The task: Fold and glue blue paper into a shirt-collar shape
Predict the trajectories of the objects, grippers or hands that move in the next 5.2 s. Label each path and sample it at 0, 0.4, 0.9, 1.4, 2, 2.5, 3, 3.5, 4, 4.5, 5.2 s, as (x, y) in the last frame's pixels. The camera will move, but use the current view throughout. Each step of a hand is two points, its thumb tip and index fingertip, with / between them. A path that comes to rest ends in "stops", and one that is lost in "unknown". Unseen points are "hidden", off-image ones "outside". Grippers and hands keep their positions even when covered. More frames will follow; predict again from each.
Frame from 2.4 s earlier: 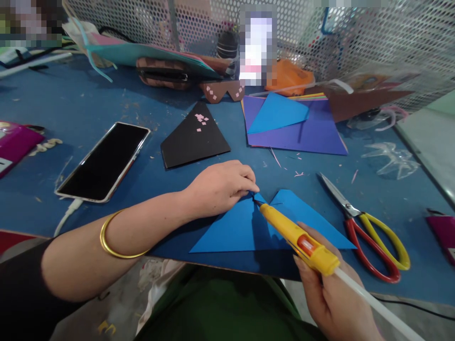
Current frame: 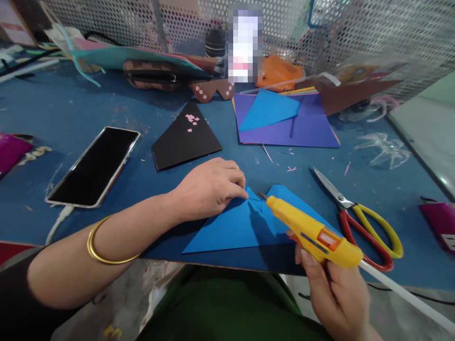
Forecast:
yellow hot glue gun: (317, 237) (316, 235) (374, 235) (442, 145) (399, 135) (408, 142) stops
blue paper with collar notch: (256, 224) (256, 224) (262, 220) (266, 221) (262, 218) (260, 220) (250, 220) stops
right hand: (303, 252)/(295, 238) (303, 252)/(294, 245) (370, 260)/(345, 262) (436, 140)/(429, 148) (395, 139)/(412, 138) (281, 217)/(278, 196) (266, 215)/(251, 194) stops

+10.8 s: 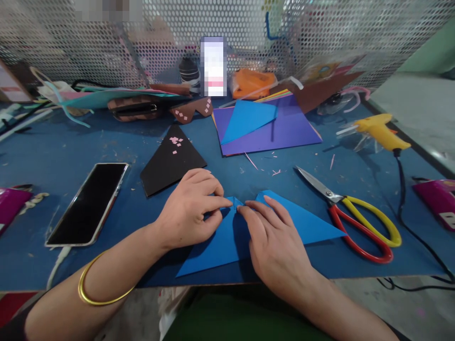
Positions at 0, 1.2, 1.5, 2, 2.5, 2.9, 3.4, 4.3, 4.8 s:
blue paper with collar notch: (242, 233) (253, 232) (254, 232) (254, 231) (253, 231) (251, 234) (256, 231) (260, 185) (263, 198)
left hand: (217, 202)/(233, 206) (231, 218)/(234, 219) (231, 220)/(235, 219) (230, 220)/(236, 218) (230, 221)/(236, 219) (199, 191)/(214, 192) (228, 259)/(234, 239) (192, 207)/(199, 203) (223, 217)/(218, 219)
right hand: (256, 227)/(239, 210) (292, 220)/(271, 200) (283, 224)/(264, 203) (286, 223)/(267, 202) (288, 222)/(268, 203) (307, 236)/(304, 219) (312, 241)/(292, 229) unknown

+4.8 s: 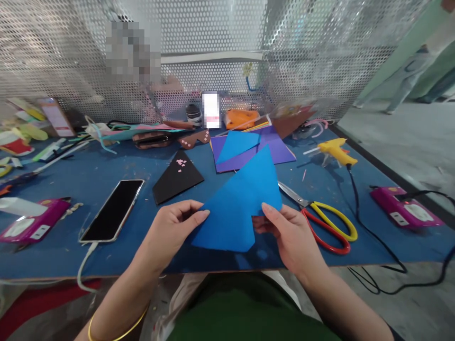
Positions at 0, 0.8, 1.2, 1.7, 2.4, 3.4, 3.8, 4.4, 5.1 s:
blue paper with collar notch: (239, 199) (233, 198) (232, 200) (234, 203) (235, 228) (233, 232) (233, 232) (233, 232) (231, 226)
left hand: (211, 211)/(209, 216) (208, 208)/(204, 208) (207, 207)/(203, 205) (209, 211)/(206, 209) (199, 232)/(209, 229) (208, 244)/(215, 237) (207, 245)/(214, 236) (218, 249)/(225, 244) (220, 246)/(226, 239)
right hand: (261, 205)/(257, 217) (238, 232)/(238, 252) (271, 213)/(256, 220) (281, 207)/(269, 222) (287, 220)/(278, 215) (257, 230)/(247, 210) (260, 236)/(254, 209) (272, 250)/(265, 244) (256, 245)/(246, 238)

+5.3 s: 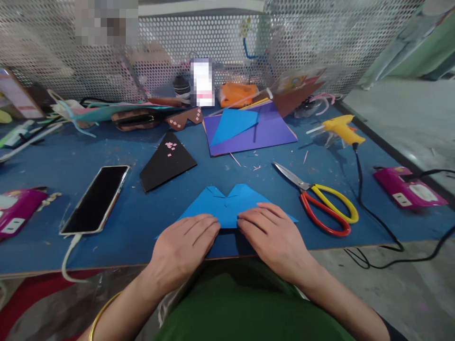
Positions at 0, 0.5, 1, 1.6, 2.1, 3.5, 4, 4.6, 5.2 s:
left hand: (214, 232)/(220, 225) (192, 238)/(199, 232) (222, 229)/(227, 232) (222, 226)/(225, 230) (222, 222)/(221, 227) (221, 220)/(217, 230) (226, 225)/(229, 227) (237, 247)/(242, 228) (241, 248)/(246, 228)
right hand: (246, 227)/(235, 225) (242, 225)/(240, 228) (242, 226)/(241, 231) (237, 225)/(235, 230) (237, 223)/(240, 232) (243, 222)/(245, 230) (245, 222)/(247, 229) (251, 222)/(251, 230) (256, 220)/(256, 228)

